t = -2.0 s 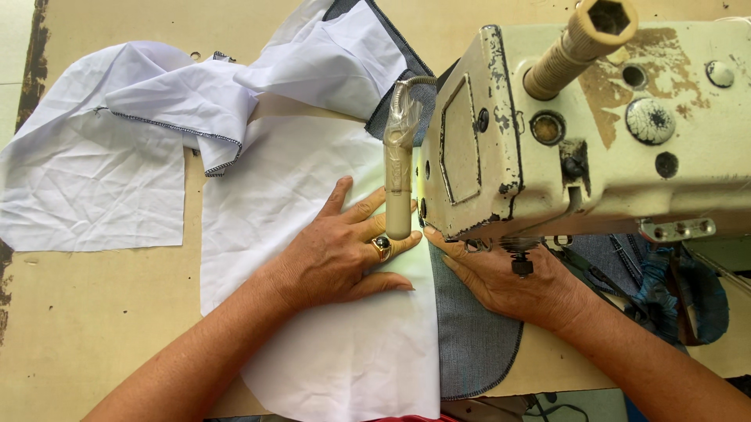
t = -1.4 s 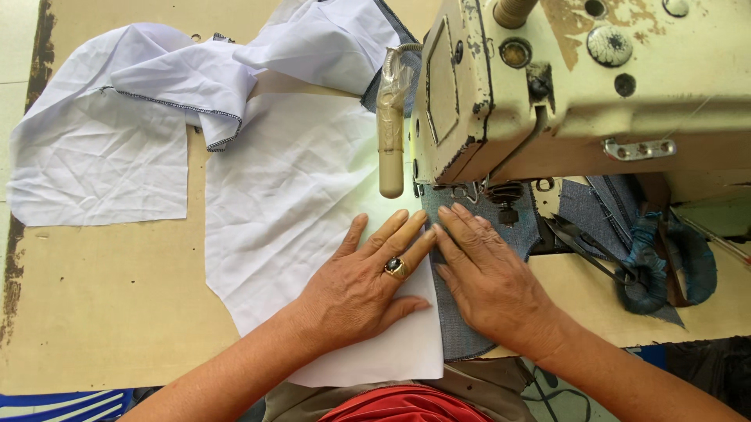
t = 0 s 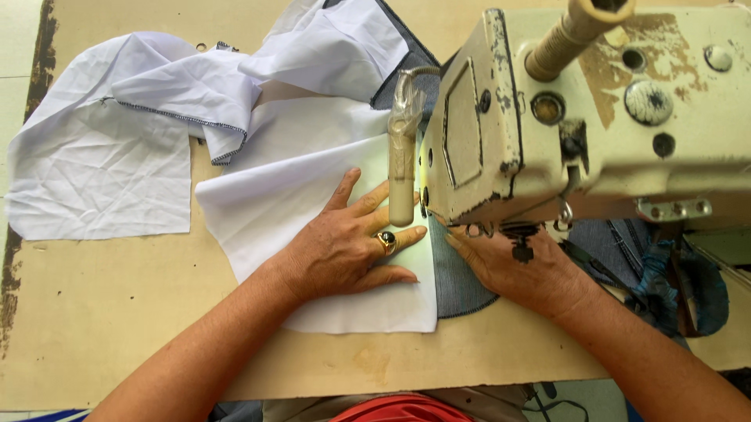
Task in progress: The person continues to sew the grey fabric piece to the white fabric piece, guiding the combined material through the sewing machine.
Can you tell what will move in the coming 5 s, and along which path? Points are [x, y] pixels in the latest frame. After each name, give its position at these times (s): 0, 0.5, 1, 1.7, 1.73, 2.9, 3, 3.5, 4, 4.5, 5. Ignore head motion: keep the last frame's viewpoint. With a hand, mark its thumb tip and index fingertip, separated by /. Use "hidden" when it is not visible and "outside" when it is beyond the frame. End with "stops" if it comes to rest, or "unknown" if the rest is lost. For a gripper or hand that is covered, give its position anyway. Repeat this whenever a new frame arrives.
white and grey fabric pocket piece: [334, 205] [343, 210] [341, 187] [329, 164] [328, 166] [323, 139] [322, 142] [316, 201] stops
white and grey fabric pocket piece: [346, 53] [346, 53] [346, 53] [346, 53] [346, 53] [346, 53] [346, 53] [324, 16] [334, 26] [235, 331] [274, 367]
black thread snips: [598, 272] [598, 272] [598, 272] [598, 272] [598, 272] [598, 272] [598, 272] [598, 272] [598, 272] [588, 265] [578, 257]
left hand: [416, 282]/[421, 238] [424, 321]/[434, 252] [417, 314]/[427, 270] [404, 247]/[421, 230] [403, 247]/[418, 231] [396, 226]/[401, 228] [389, 221]/[397, 226] [367, 89]/[402, 58] [331, 40]/[328, 26] [253, 313]/[225, 255] [339, 278]/[330, 272]
right hand: [481, 245]/[452, 233] [459, 297]/[443, 275] [481, 284]/[438, 272] [474, 243]/[430, 223] [475, 245]/[432, 223] [470, 233]/[449, 236] [467, 230]/[459, 237] [459, 247]/[459, 238] [450, 230]/[453, 215] [537, 234]/[545, 224] [589, 274]/[586, 268]

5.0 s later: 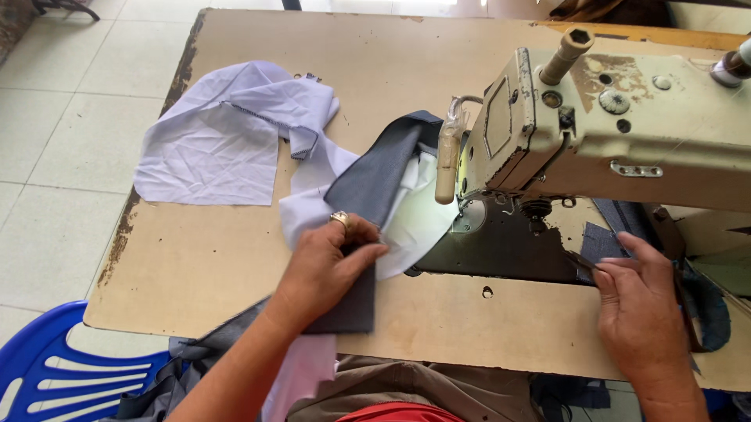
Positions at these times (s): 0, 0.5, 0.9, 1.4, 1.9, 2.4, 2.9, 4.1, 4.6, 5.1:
white and grey fabric pocket piece: [381, 193] [379, 204] [381, 209] [375, 208] [449, 82] stops
white and grey fabric pocket piece: [323, 316] [394, 345] [373, 325] [261, 292] [291, 294] [274, 279] [393, 309] [349, 305] [393, 279] [415, 294]
black thread snips: [587, 266] [424, 277] [479, 268] [600, 257] stops
left hand: [384, 252]/[376, 248] [407, 306]/[413, 253] [375, 277]/[372, 216] [226, 197]/[190, 185] [277, 263]/[253, 228] [244, 248]/[246, 268] [279, 229]/[260, 224] [401, 221]/[402, 217] [439, 281]/[437, 271] [456, 324]/[463, 252]
right hand: [596, 282]/[595, 279] [418, 282]/[428, 272] [468, 275]/[480, 257] [379, 293]/[367, 283] [406, 272]/[401, 247] [342, 201]/[347, 178] [527, 323]/[509, 313] [460, 419]/outside [445, 337]/[461, 281] [492, 263]/[474, 247]

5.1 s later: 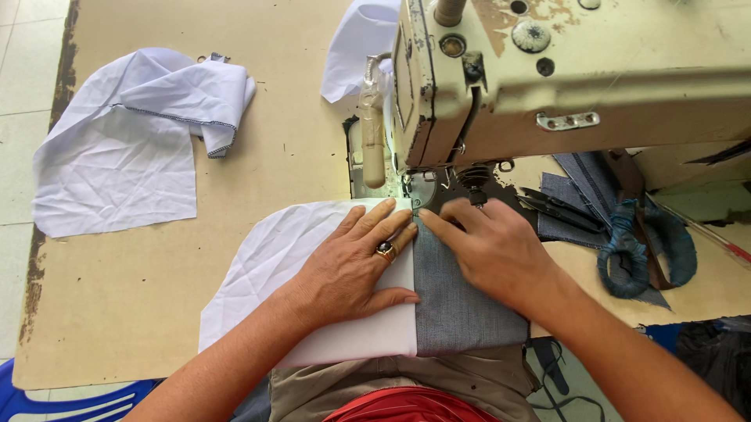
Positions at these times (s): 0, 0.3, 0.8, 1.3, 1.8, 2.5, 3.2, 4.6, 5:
white and grey fabric pocket piece: [370, 287] [365, 281] [368, 276] [370, 269] [363, 266] [368, 252] [356, 251] [350, 219] [338, 212]
left hand: [420, 309]/[417, 230] [420, 306]/[417, 227] [420, 291]/[415, 214] [421, 278]/[415, 204] [419, 305]/[416, 234] [402, 271]/[407, 232] [416, 251]/[413, 208] [401, 252]/[404, 213] [419, 258]/[415, 215]
right hand: [448, 238]/[428, 224] [446, 219]/[413, 212] [430, 233]/[412, 211] [435, 218]/[425, 202] [437, 245]/[418, 222] [464, 237]/[428, 221] [426, 250]/[418, 221] [441, 241]/[429, 231] [433, 245]/[420, 217]

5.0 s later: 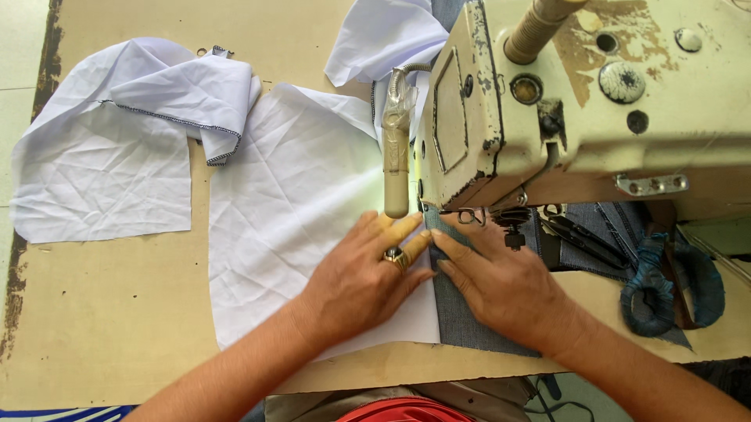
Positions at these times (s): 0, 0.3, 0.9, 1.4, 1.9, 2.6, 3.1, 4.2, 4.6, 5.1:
white and grey fabric pocket piece: [387, 41] [387, 41] [387, 41] [387, 41] [387, 41] [387, 41] [387, 41] [305, 39] [144, 410] [150, 352]
white and grey fabric pocket piece: [346, 229] [344, 222] [340, 202] [334, 188] [332, 188] [330, 176] [320, 152] [309, 171] stops
left hand: [432, 282]/[430, 237] [427, 330]/[435, 263] [415, 292]/[418, 252] [410, 259]/[420, 228] [406, 323]/[426, 268] [401, 303]/[420, 254] [411, 262]/[377, 232] [266, 78]/[257, 42] outside/[195, 385] [320, 268]/[302, 271]
right hand: [446, 267]/[435, 237] [446, 276]/[439, 239] [453, 257]/[438, 235] [461, 245]/[431, 227] [477, 283]/[435, 278] [497, 264]/[438, 258] [489, 232]/[457, 224] [481, 217]/[479, 211] [578, 259]/[595, 232] [562, 270]/[568, 252]

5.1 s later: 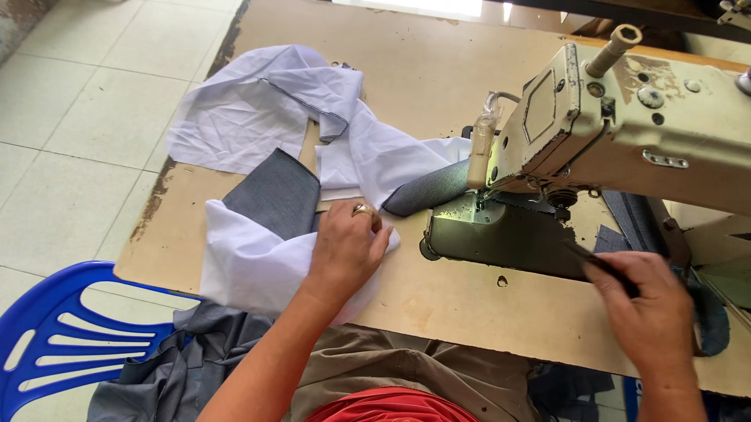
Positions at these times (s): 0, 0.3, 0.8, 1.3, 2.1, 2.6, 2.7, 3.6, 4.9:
white and grey fabric pocket piece: [276, 240] [263, 233] [296, 225] [318, 222] [303, 216] [374, 182] [402, 193] [375, 287] [342, 219]
white and grey fabric pocket piece: [393, 170] [395, 182] [487, 95] stops
black thread snips: [601, 266] [480, 269] [459, 280] [448, 273] [585, 271] stops
left hand: [389, 232]/[374, 233] [387, 254]/[371, 255] [416, 273]/[444, 258] [415, 282]/[460, 248] [346, 296]/[349, 279] [296, 210]/[337, 197] [332, 206]/[357, 209] [387, 330]/[376, 324] [227, 323]/[211, 321]
right hand: [590, 277]/[596, 265] [480, 283]/[483, 271] [453, 282]/[461, 263] [448, 277]/[457, 270] [425, 280]/[428, 284] [426, 285]/[398, 246] [470, 314]/[429, 271] [433, 297]/[443, 295] [415, 290]/[425, 240]

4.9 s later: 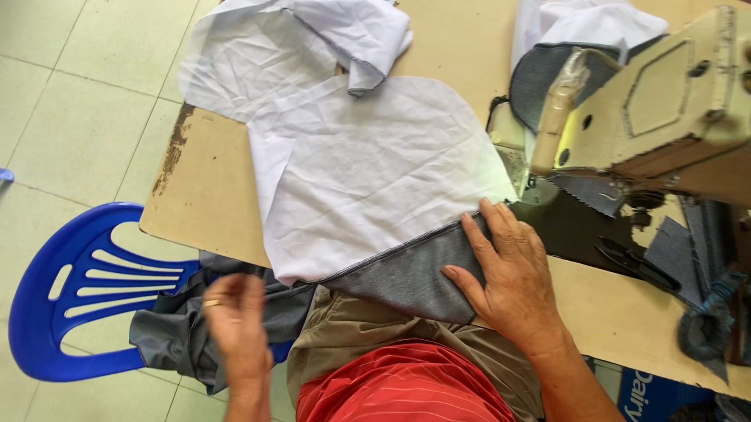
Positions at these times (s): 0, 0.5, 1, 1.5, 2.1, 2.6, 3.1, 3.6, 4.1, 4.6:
white and grey fabric pocket piece: [381, 205] [389, 205] [394, 206] [419, 245] [415, 232] [395, 196] [413, 202] [419, 207] [432, 202] [413, 209]
left hand: [251, 286]/[235, 282] [322, 301]/[324, 286] [299, 293]/[292, 283] [407, 394]/[407, 396] [225, 157]/[226, 148] [317, 313]/[323, 304] [382, 224]/[391, 190] [413, 184]/[404, 134] [420, 128]/[408, 106] [305, 54]/outside
right hand: [448, 273]/[465, 221] [450, 287]/[467, 229] [449, 292]/[482, 230] [427, 397]/[407, 314] [590, 246]/[595, 270] [478, 303]/[472, 282] [356, 340]/[357, 284] [369, 363]/[366, 298] [393, 354]/[393, 294] [458, 289]/[477, 241]

